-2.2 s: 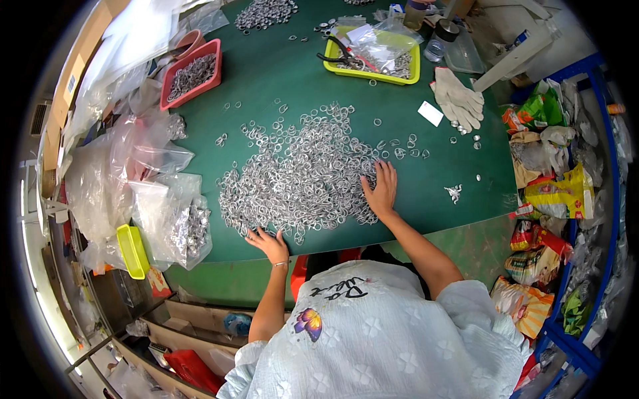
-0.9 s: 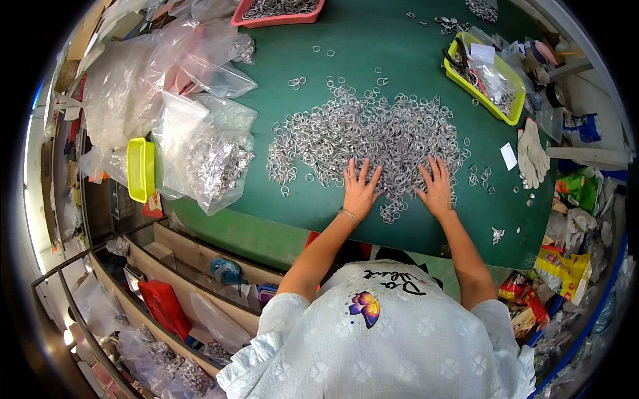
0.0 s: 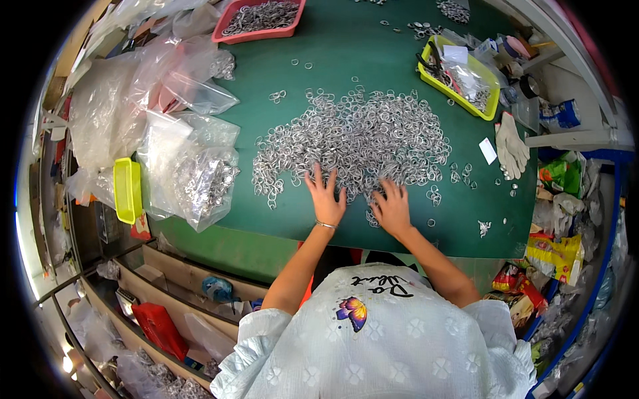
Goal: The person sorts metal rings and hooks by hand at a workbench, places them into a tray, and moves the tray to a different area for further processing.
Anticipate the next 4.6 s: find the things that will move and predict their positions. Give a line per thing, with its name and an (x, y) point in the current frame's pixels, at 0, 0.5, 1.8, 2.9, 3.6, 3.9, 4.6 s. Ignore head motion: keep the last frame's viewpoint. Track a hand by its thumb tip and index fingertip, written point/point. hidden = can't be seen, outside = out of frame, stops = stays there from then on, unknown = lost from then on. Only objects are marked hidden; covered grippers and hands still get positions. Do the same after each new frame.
shiny round metal piece: hidden hidden hidden hidden (374, 163) (378, 164) (308, 162)
left hand: (341, 189)/(332, 171) (340, 197)/(344, 184) (379, 170)/(381, 151) (354, 179)/(354, 163) (375, 163)/(373, 161) (377, 164)/(374, 161) (302, 167)/(304, 165)
right hand: (375, 206)/(376, 193) (415, 220)/(418, 209) (458, 178)/(455, 171) (384, 140)/(384, 140) (389, 164)/(390, 162) (385, 166)/(386, 164) (404, 168)/(403, 159)

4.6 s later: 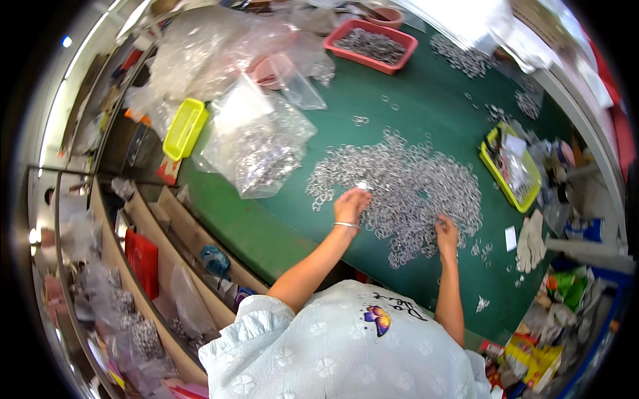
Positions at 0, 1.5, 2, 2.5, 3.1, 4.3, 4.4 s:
shiny round metal piece: (363, 187) hidden hidden hidden hidden (341, 214) (339, 214)
left hand: (356, 188)/(358, 187) (299, 211)/(287, 205) (298, 213)/(288, 206) (299, 209)/(294, 203) (301, 206)/(295, 200) (348, 219)/(341, 209) (348, 220)/(342, 210)
right hand: (436, 225)/(438, 217) (491, 95)/(486, 97) (471, 92)/(467, 99) (452, 107)/(459, 102) (429, 119)/(429, 117) (348, 211)/(356, 213) (348, 212)/(356, 214)

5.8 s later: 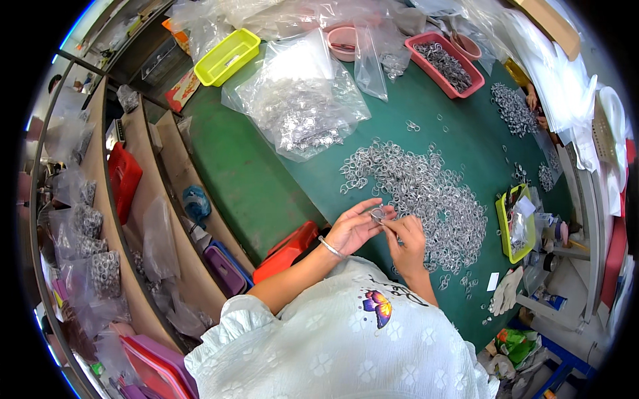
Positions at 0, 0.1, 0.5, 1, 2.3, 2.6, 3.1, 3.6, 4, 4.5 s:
shiny round metal piece: (377, 214) (378, 218) (389, 222) (383, 217) (475, 148) (473, 142) stops
left hand: (370, 216)/(380, 200) (373, 215)/(383, 201) (384, 221)/(390, 210) (379, 213)/(385, 202) (475, 134)/(476, 140) (466, 128)/(471, 137) stops
right hand: (385, 229)/(385, 223) (389, 226)/(389, 220) (400, 224)/(400, 219) (395, 226)/(398, 220) (503, 171)/(500, 168) (497, 171)/(494, 169) (495, 175)/(491, 173) (494, 173)/(491, 172) stops

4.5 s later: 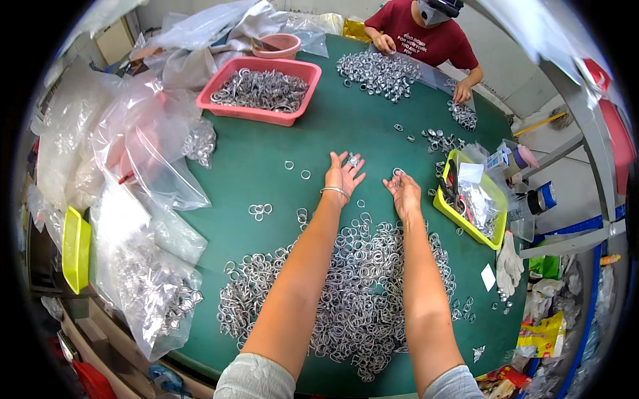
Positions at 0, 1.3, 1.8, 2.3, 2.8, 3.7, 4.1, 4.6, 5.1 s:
shiny round metal piece: (353, 161) (338, 289) (343, 298) (352, 307) (286, 292) hidden hidden hidden hidden
small silver metal cap: hidden hidden hidden hidden hidden hidden (374, 388) (401, 382) (425, 374)
left hand: (332, 151)/(348, 153) (337, 294)/(339, 272) (344, 303)/(346, 285) (353, 310)/(356, 294) (279, 295)/(279, 277) (250, 363)/(249, 348) (287, 380)/(295, 376) (291, 371)/(296, 367) (288, 369)/(293, 365)
right hand: (401, 172)/(395, 172) (357, 334)/(357, 331) (378, 306)/(377, 304) (371, 321)/(365, 327) (384, 342)/(375, 340) (357, 353)/(347, 346) (386, 366)/(377, 359) (418, 351)/(417, 338) (430, 363)/(430, 350)

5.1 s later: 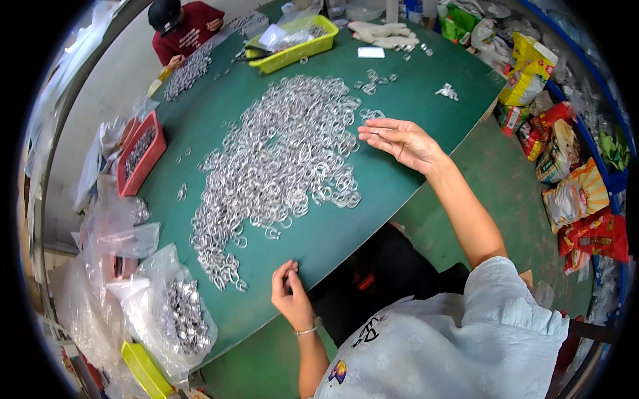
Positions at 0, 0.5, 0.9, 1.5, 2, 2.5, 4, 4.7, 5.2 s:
small silver metal cap: (380, 133) (410, 78) (413, 78) stops
right hand: (382, 126)/(369, 122) (409, 75)/(410, 76) (396, 73)/(398, 70) (350, 82)/(355, 71) (365, 128)/(367, 105) (334, 96)/(338, 80) (342, 64)/(332, 63) (341, 66)/(336, 66) (379, 69)/(379, 60)

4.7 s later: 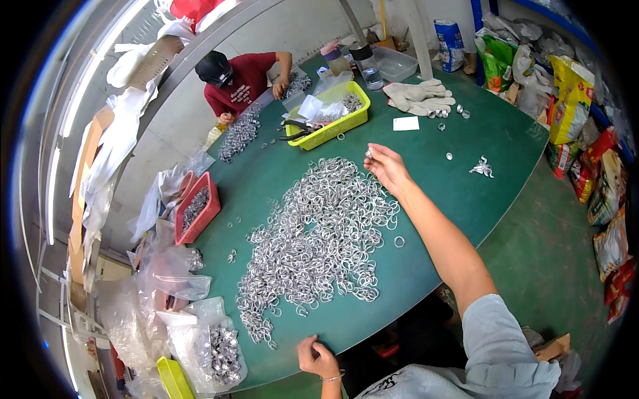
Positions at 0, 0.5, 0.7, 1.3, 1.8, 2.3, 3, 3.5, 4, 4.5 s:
pile of silver metal rings: (315, 237) (315, 237) (315, 237) (306, 249) (245, 271) stops
clear plastic bag of shiny metal parts: (207, 349) (207, 349) (207, 349) (207, 349) (207, 349) (202, 354) (203, 355) (193, 358) (174, 361) (134, 346)
left hand: (312, 345)/(315, 339) (314, 345)/(316, 340) (316, 345)/(317, 339) (321, 341)/(322, 337) (315, 348)/(304, 343) (255, 373)/(270, 374) (253, 375)/(266, 370) (246, 368)/(259, 368) (177, 367)/(188, 371) (112, 363)/(123, 371)
right hand: (371, 149)/(368, 147) (413, 144)/(411, 134) (409, 146)/(409, 135) (349, 182)/(347, 170) (305, 254)/(300, 246) (237, 319)/(233, 309) (247, 341)/(245, 333) (248, 316)/(238, 307) (198, 311)/(205, 313) (122, 309)/(126, 312)

